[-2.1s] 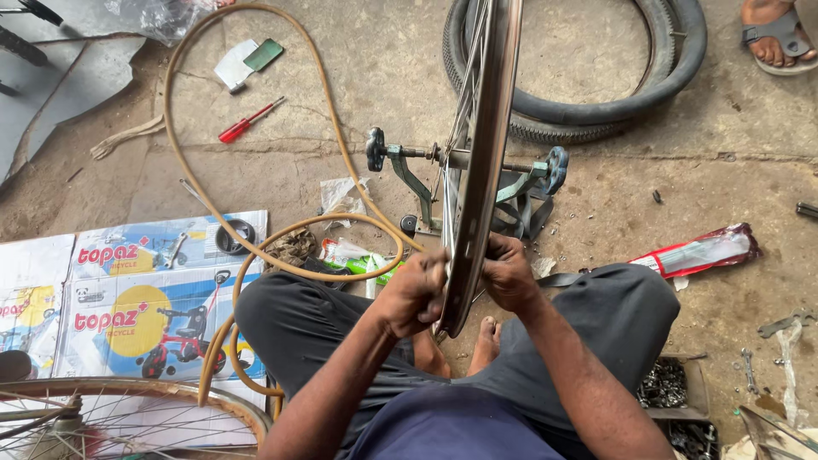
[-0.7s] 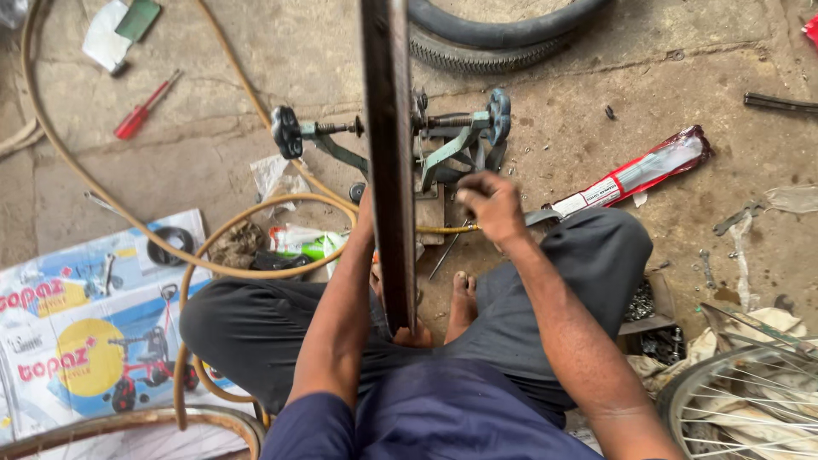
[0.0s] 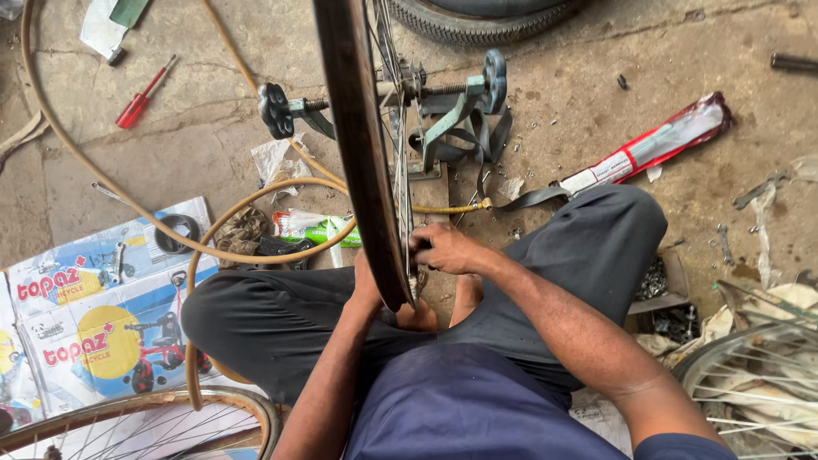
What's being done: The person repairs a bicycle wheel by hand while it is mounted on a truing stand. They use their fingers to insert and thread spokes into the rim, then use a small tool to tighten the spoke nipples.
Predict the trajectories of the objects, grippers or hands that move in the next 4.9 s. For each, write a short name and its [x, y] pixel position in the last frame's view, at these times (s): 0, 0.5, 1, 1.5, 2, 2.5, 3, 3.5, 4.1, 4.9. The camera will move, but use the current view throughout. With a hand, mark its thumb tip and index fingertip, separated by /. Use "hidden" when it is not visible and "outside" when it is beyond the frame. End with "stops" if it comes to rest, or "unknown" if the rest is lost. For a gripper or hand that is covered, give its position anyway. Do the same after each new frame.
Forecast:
rusty spoked bicycle wheel without tire: [364, 134] [358, 135] [359, 141] [361, 146] [363, 141] [379, 125] [389, 128] [358, 78] [343, 79] [341, 65]
small round metal spoke wrench: [419, 245] [442, 209] [421, 218] [420, 230] [419, 214] [419, 219] hidden hidden hidden hidden
left hand: [407, 254]/[407, 243] [413, 222]/[402, 189] [407, 222]/[408, 209] [411, 251]/[413, 237] [401, 249]/[409, 237] [407, 259]/[413, 251] [400, 254]/[394, 255] [343, 216]/[343, 184] [329, 180]/[296, 146] [353, 174]/[332, 121]
right hand: [416, 262]/[419, 252] [444, 223]/[429, 194] [407, 232]/[411, 226] [417, 223]/[413, 223] [407, 220]/[408, 221] [406, 220]/[403, 221] [405, 219]/[404, 210] [381, 173]/[350, 139] [354, 132]/[383, 137] [394, 141]/[400, 127]

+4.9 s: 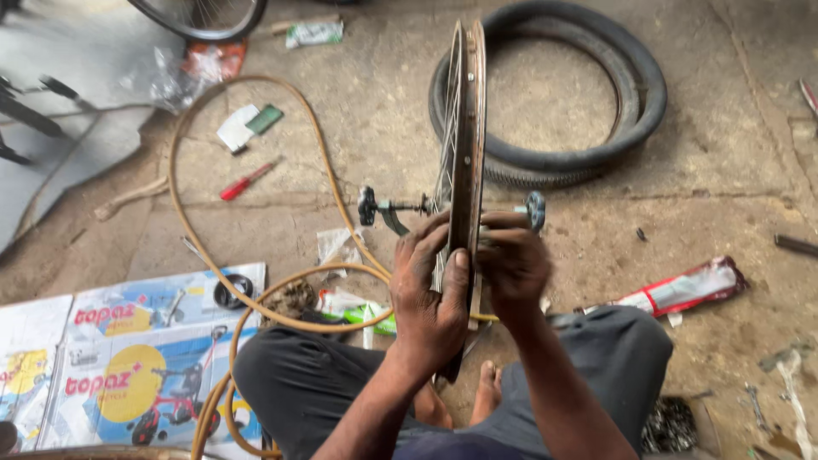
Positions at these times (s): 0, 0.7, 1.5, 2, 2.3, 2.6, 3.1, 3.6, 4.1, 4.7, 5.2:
rusty spoked bicycle wheel without tire: [463, 194] [464, 204] [471, 210] [446, 222] [456, 223] [456, 230] [447, 228] [452, 219] [445, 225] stops
small round metal spoke wrench: hidden hidden hidden [458, 358] [466, 373] [462, 353] [458, 333] [509, 281] [498, 284] [491, 301] [481, 306]
left hand: [460, 254]/[455, 221] [460, 250]/[452, 213] [449, 364]/[458, 359] [450, 345]/[440, 339] [431, 352]/[440, 354] [440, 353]/[439, 339] [415, 237]/[415, 231] [432, 287]/[428, 252] [416, 296]/[413, 296] [425, 265]/[419, 270] [423, 255]/[428, 269]
right hand: [479, 246]/[486, 238] [462, 265]/[461, 228] [477, 368]/[472, 354] [451, 368]/[448, 353] [448, 397]/[445, 375] [452, 369]/[446, 355] [447, 335]/[448, 330] [506, 290]/[505, 266] [501, 283]/[500, 269] [492, 299]/[490, 288] [486, 304]/[482, 293]

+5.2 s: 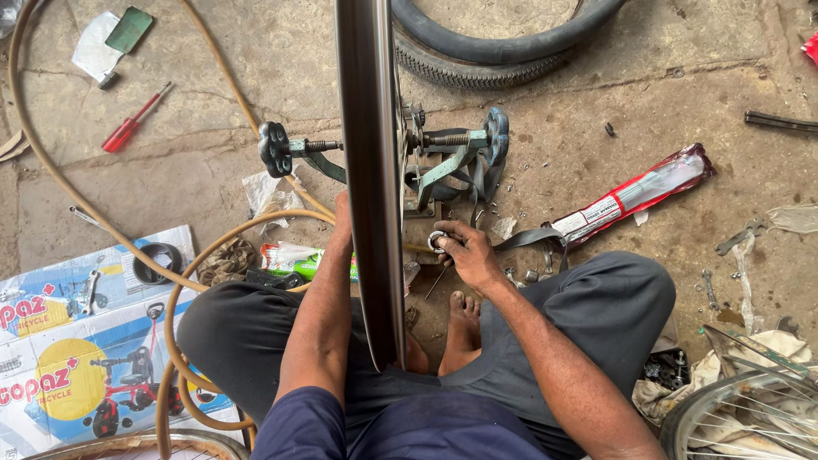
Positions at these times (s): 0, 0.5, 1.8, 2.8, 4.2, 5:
rusty spoked bicycle wheel without tire: [374, 166] [374, 166] [376, 170] [382, 173] [381, 174] [373, 192]
small round metal spoke wrench: [438, 241] [443, 263] [422, 313] [418, 322] [418, 323] [425, 257]
left hand: [364, 187]/[372, 201] [361, 183]/[369, 195] [365, 191]/[374, 204] [368, 195]/[372, 200] [368, 183]/[378, 189] [380, 253]/[397, 259]
right hand: [443, 240]/[437, 227] [445, 268]/[436, 253] [413, 349]/[414, 322] [396, 347]/[410, 329] [411, 351]/[408, 333] [424, 262]/[425, 249]

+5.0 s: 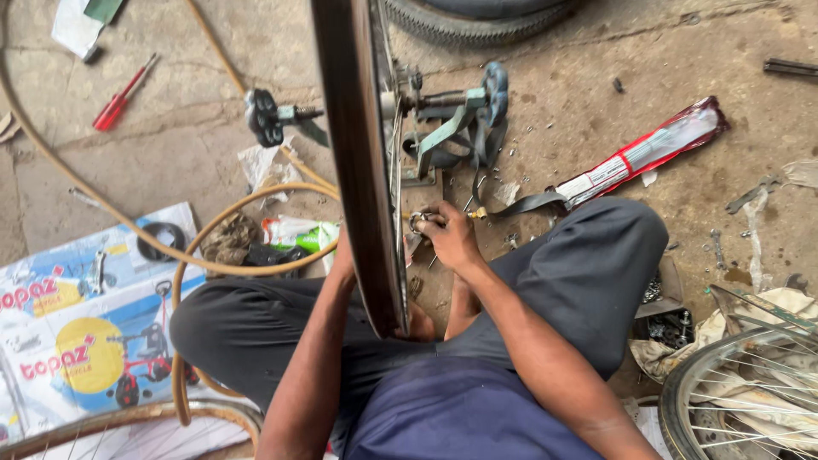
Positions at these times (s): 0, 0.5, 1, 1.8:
rusty spoked bicycle wheel without tire: [362, 153] [370, 160] [366, 155] [388, 157]
small round metal spoke wrench: [423, 221] [415, 242] [409, 233] [424, 245]
left hand: [375, 218]/[393, 224] [391, 249]/[390, 235] [396, 242]/[400, 235] [403, 238]/[398, 239]
right hand: [421, 226]/[423, 213] [408, 240]/[406, 234] [411, 238]/[404, 227] [421, 243]/[408, 235]

